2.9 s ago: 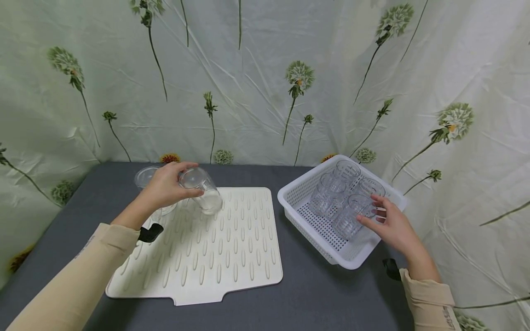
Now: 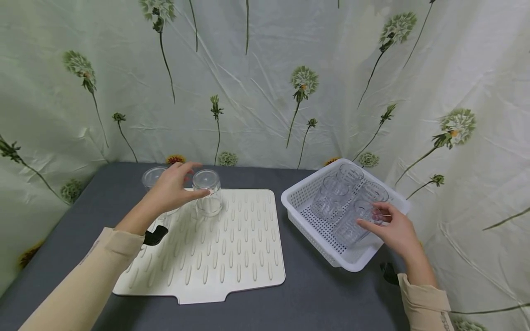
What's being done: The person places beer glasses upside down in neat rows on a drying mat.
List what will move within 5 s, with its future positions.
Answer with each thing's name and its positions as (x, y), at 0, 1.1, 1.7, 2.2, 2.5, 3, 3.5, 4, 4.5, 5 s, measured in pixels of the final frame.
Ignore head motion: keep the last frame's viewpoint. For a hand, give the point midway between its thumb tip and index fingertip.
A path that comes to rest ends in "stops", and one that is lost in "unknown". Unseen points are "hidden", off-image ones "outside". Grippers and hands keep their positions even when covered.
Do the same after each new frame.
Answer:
clear beer glass with handle: (358, 223) (361, 222) (358, 223) (352, 221) (346, 219) (338, 219) (328, 218) (308, 223) (285, 231) (273, 235)
left hand: (202, 179) (200, 186) (208, 196) (215, 203) (222, 210) (230, 217) (237, 221) (243, 226) (249, 233) (246, 238)
right hand: (365, 213) (373, 213) (376, 213) (377, 213) (373, 213) (367, 213) (354, 213) (334, 216) (311, 222) (299, 226)

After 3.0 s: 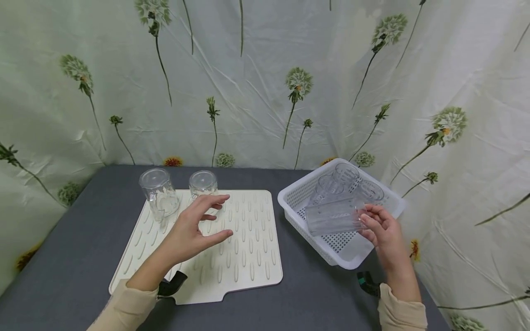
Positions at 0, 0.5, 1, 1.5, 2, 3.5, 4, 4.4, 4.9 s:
clear beer glass with handle: (334, 217) (323, 216) (303, 222) (280, 229) (268, 234) (261, 231) (260, 223) (256, 213) (253, 202)
left hand: (226, 216) (233, 221) (239, 225) (245, 231) (241, 237) (241, 239) (238, 228) (235, 215) (239, 202)
right hand: (362, 211) (349, 211) (329, 214) (306, 220) (294, 224) (283, 225) (278, 234) (277, 240) (282, 242)

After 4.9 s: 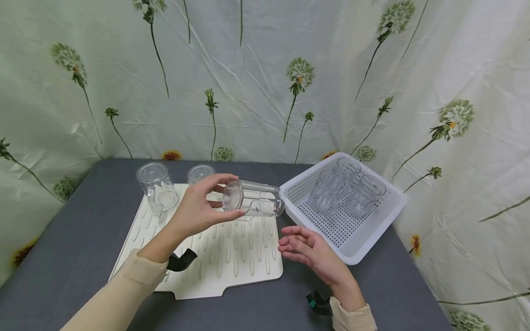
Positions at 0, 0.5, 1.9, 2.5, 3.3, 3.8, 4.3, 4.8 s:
left hand: (238, 198) (240, 190) (247, 179) stops
right hand: (283, 238) (289, 233) (325, 213) (337, 208) (340, 205) (343, 203) (344, 200) (342, 195)

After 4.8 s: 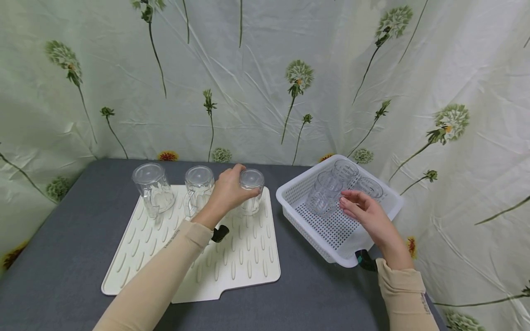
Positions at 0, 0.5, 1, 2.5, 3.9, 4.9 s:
left hand: (250, 180) (250, 180) (251, 180) (234, 184) (200, 223) (196, 250)
right hand: (340, 197) (339, 193) (339, 192) (336, 187) (329, 182) (326, 185)

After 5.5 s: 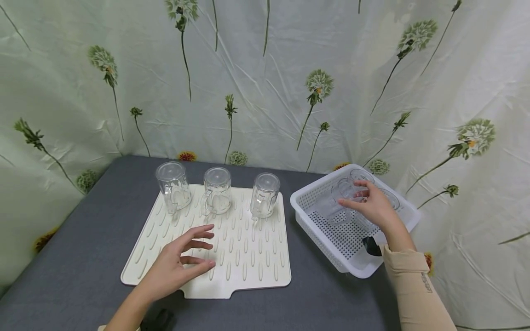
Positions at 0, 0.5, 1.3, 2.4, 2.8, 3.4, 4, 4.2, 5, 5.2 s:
clear beer glass with handle: (338, 200) (336, 198) (334, 200) (324, 221) (308, 226) (281, 233) (266, 238) (261, 239) (254, 246) (253, 245)
left hand: (212, 246) (217, 244) (221, 243) (225, 239) (226, 236) (224, 235) (225, 236) (225, 238) (229, 241) (229, 242)
right hand: (346, 191) (347, 191) (350, 196) (348, 224) (331, 228) (304, 236) (287, 242) (284, 243) (276, 248) (276, 248)

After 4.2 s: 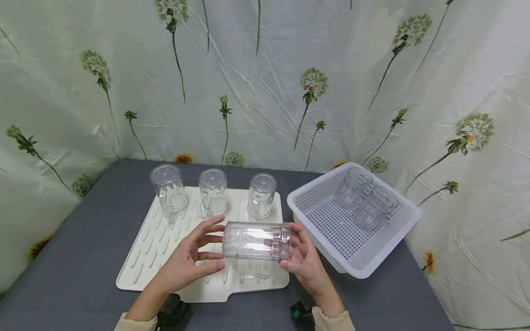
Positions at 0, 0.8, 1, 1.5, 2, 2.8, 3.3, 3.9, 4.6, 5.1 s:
clear beer glass with handle: (257, 241) (249, 248) (249, 247) (246, 247) (244, 246) (241, 247) (236, 247) (231, 245) (225, 243) (217, 242)
left hand: (220, 240) (224, 243) (224, 244) (222, 245) (218, 243) (214, 243) (211, 243) (205, 242) (198, 240) (190, 240)
right hand: (279, 244) (272, 249) (271, 250) (269, 249) (264, 249) (260, 252) stops

